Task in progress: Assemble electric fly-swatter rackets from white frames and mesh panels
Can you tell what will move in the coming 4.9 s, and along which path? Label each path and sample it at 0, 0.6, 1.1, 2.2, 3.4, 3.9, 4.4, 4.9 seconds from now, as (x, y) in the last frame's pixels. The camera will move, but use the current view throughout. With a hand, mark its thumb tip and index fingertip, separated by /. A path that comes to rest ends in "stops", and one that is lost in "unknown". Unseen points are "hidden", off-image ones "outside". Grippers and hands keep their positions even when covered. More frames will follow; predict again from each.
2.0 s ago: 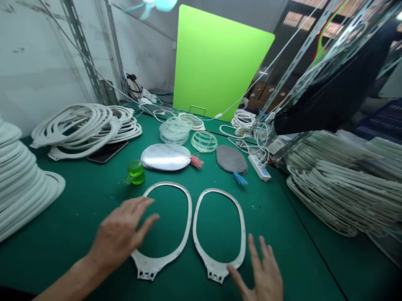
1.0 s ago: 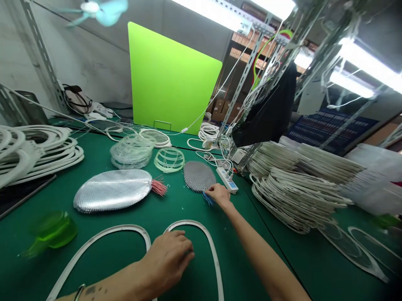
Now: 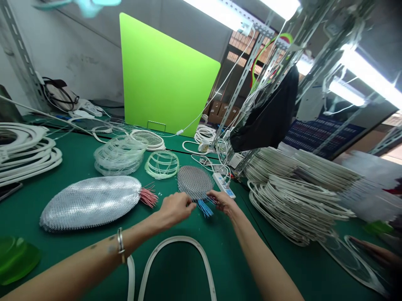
white oval racket frame: (177, 280) (177, 280) (177, 280) (177, 280) (177, 280) (177, 280) (175, 293) (179, 290)
wire mesh panel with blue lead: (195, 181) (195, 179) (195, 178) (195, 180) (202, 168) (194, 211) (198, 263) outside
left hand: (197, 205)/(192, 212) (202, 192)/(201, 184) (204, 190)/(204, 186) (203, 176)/(204, 177) (173, 186)/(175, 186) (163, 259)/(159, 235) outside outside
right hand: (207, 192)/(207, 194) (208, 188)/(206, 191) (208, 187)/(206, 191) (207, 192)/(207, 194) (213, 179)/(210, 178) (210, 247)/(207, 226) (209, 300)/(206, 270) outside

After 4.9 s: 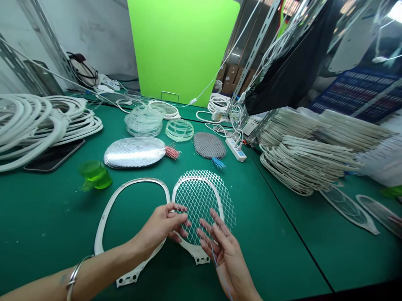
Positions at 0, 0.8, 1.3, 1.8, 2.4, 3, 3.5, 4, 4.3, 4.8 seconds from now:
wire mesh panel with blue lead: (205, 206) (202, 207) (200, 202) stops
left hand: (190, 209)/(186, 209) (173, 200)/(172, 198) (177, 200)/(179, 204) (194, 201)/(200, 200) (193, 198)/(198, 197) (192, 199)/(196, 197) (196, 203)/(197, 196) (202, 212)/(200, 192) (201, 214)/(201, 193) (195, 223)/(203, 206)
right hand: (213, 221)/(214, 211) (206, 218)/(209, 215) (205, 214)/(206, 213) (206, 212)/(203, 216) (206, 211)/(203, 215) (204, 211)/(202, 217) (202, 213)/(199, 219) (207, 225)/(201, 227) (219, 232)/(214, 233) (193, 237)/(187, 206)

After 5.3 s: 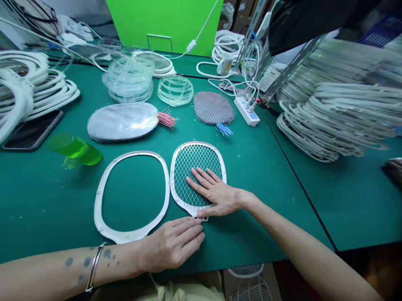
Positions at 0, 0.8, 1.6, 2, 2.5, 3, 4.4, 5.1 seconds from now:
translucent ribbed plastic spacer: (175, 89) (175, 89) (175, 89) (173, 88) (207, 139) (207, 174) (202, 178) (201, 181)
left hand: (197, 243)/(206, 237) (199, 237)/(207, 226) (190, 192)/(195, 166) (189, 179)/(192, 166) (190, 185)/(192, 165) (179, 142)/(183, 147) (192, 142)/(193, 144) (190, 142)/(192, 145)
right hand: (196, 217)/(186, 179) (196, 218)/(186, 179) (176, 107)/(181, 114) (167, 88)/(172, 86) (201, 156)/(205, 163) (205, 196)/(209, 207) unknown

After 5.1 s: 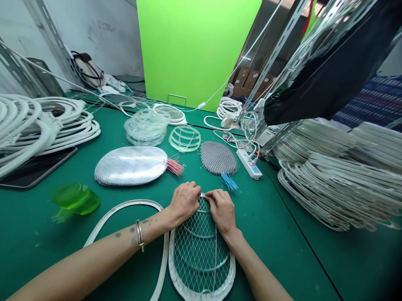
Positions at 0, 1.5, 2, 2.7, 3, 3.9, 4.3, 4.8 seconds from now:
translucent ribbed plastic spacer: (202, 242) (205, 242) (203, 239) (206, 236) stops
left hand: (196, 193)/(197, 197) (197, 194)/(200, 197) (202, 208)/(201, 205) (195, 300)/(206, 296) (199, 293)/(211, 296) (202, 297)/(210, 296) outside/(219, 298) outside/(218, 289)
right hand: (207, 195)/(205, 198) (205, 194)/(206, 195) (239, 257)/(236, 247) outside outside outside (219, 289)/(232, 295) (220, 287)/(226, 275)

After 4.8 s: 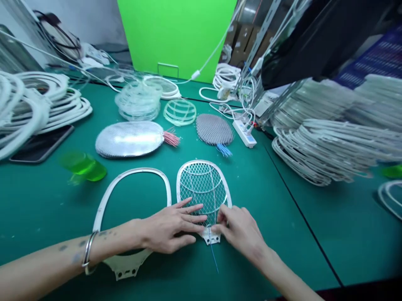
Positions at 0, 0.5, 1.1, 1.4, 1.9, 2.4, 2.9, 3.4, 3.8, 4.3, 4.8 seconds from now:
white oval racket frame: (203, 197) (203, 200) (236, 213) stops
white oval racket frame: (132, 217) (132, 217) (132, 217) (132, 217) (132, 217) (132, 217) (132, 217) (165, 218) (153, 208) stops
wire mesh panel with blue lead: (203, 196) (203, 199) (236, 213) stops
translucent ribbed plastic spacer: (203, 195) (204, 198) (236, 212) stops
wire mesh panel with blue lead: (214, 129) (214, 129) (214, 129) (214, 128) (217, 127) (215, 123) (202, 124) (189, 184) (183, 200) (165, 207) (165, 204)
left hand: (196, 234)/(212, 223) (190, 209)/(193, 177) (195, 226)/(202, 190) (206, 192)/(209, 169) (215, 126)/(223, 114) (206, 130)/(216, 115) (184, 131)/(183, 136) (169, 269)/(161, 213) (139, 240)/(123, 203) (107, 218)/(108, 197) (129, 213)/(137, 202)
right hand: (215, 226)/(220, 217) (216, 225)/(222, 193) (228, 197)/(232, 176) (226, 141)/(229, 142) (234, 123)/(231, 128) (227, 122)/(223, 122) (213, 144)/(209, 137) (194, 208)/(195, 195) (182, 229)/(189, 211) (158, 229)/(171, 216) (164, 224)/(169, 216)

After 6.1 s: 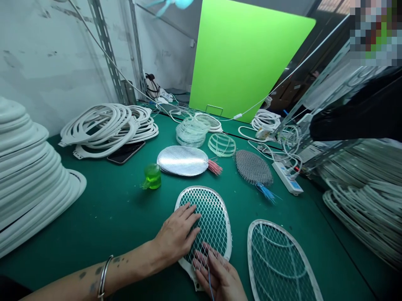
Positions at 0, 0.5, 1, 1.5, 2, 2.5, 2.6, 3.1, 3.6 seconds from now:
left hand: (198, 228)/(203, 215) (208, 235)/(210, 213) (205, 235)/(209, 213) (200, 250)/(207, 235) (190, 245)/(198, 230) outside outside outside (201, 256)/(205, 231)
right hand: (211, 246)/(204, 245) (210, 248)/(203, 248) (222, 257)/(216, 239) (201, 263)/(196, 224) (201, 264)/(197, 223) (201, 265)/(195, 224) (202, 273)/(196, 225) (202, 276)/(195, 225) (202, 277)/(195, 224)

